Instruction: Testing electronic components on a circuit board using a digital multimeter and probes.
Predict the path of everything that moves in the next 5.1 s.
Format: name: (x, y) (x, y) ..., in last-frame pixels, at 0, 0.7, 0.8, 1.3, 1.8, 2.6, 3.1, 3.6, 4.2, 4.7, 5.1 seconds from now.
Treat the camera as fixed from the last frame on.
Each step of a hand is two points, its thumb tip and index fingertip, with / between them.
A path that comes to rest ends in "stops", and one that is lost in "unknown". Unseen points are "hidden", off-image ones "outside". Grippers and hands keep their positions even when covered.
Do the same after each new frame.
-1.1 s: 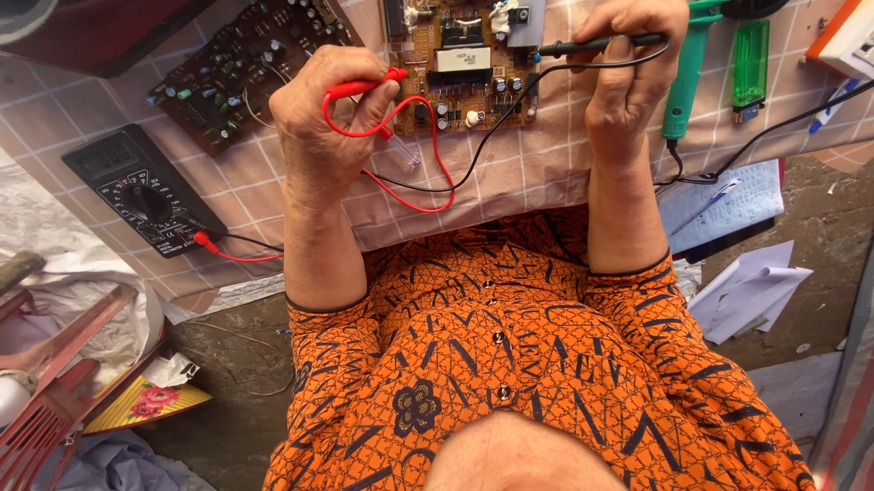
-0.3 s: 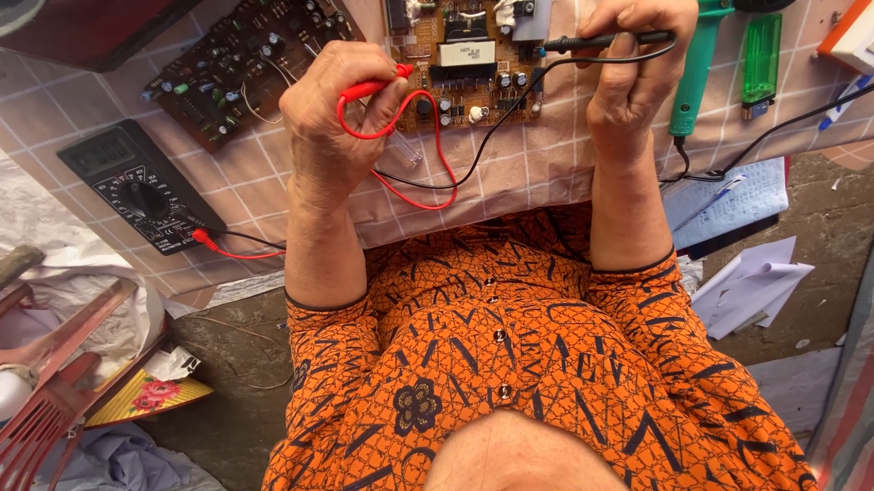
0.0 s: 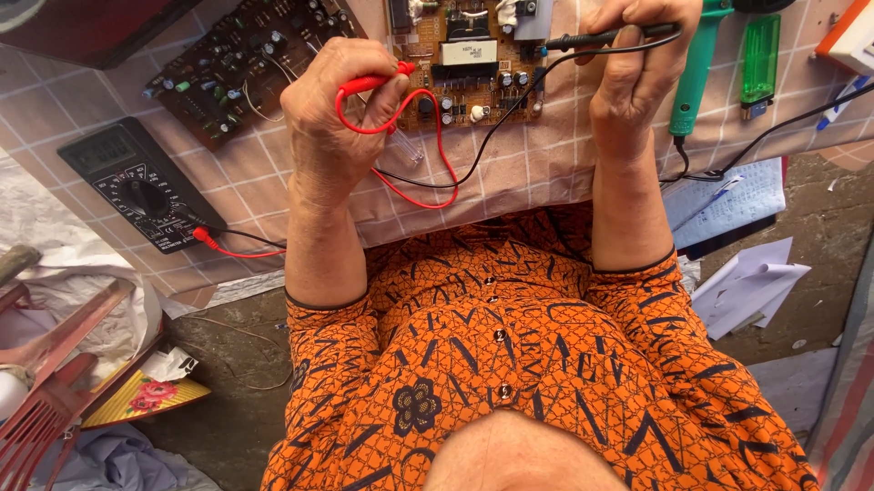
red multimeter probe: (380, 79) (378, 79) (377, 77) (398, 105) (387, 130) stops
black multimeter probe: (609, 37) (608, 40) (611, 43) (615, 56) (600, 53) (584, 49) (588, 53) (599, 55) (593, 54) stops
left hand: (405, 66)/(394, 71) (407, 67)/(389, 73) (406, 66)/(387, 72) (424, 99)/(408, 98) (412, 113)/(398, 122) (415, 110)/(401, 124) stops
right hand: (634, 26)/(632, 24) (624, 30)/(621, 29) (630, 32)/(625, 31) (623, 42)/(618, 41) (618, 40)/(612, 34) (617, 35)/outside (614, 40)/(613, 27) (627, 41)/(623, 36) (619, 41)/(618, 33) (621, 37)/(620, 16) (618, 37)/(617, 18)

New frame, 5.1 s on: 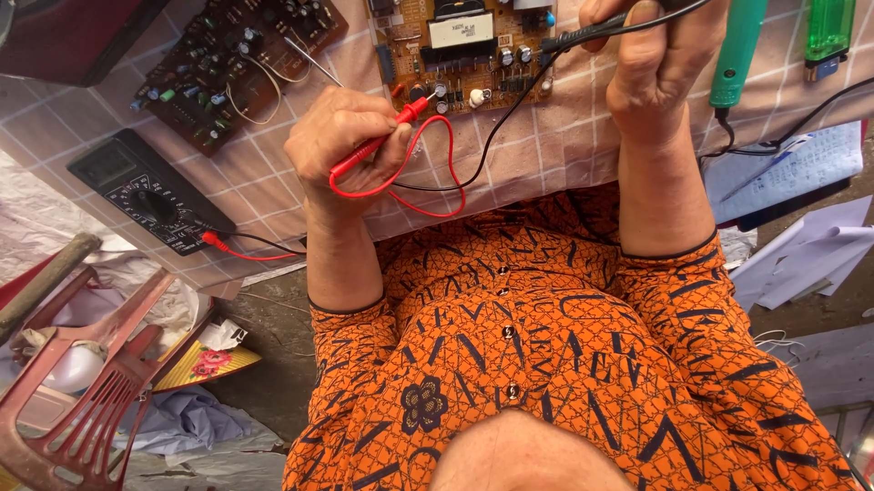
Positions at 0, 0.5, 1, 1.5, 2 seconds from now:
red multimeter probe: (382, 135) (384, 138) (366, 201) (335, 283) (182, 208)
black multimeter probe: (609, 26) (608, 27) (587, 139) (340, 277) (204, 211)
left hand: (403, 116)/(390, 132) (405, 113)/(393, 133) (390, 192)/(385, 197) (361, 310)/(345, 280) (170, 198)/(175, 183)
right hand: (644, 3)/outside outside (616, 136)/(620, 125) (386, 336)/(375, 317) (406, 262)/(396, 270)

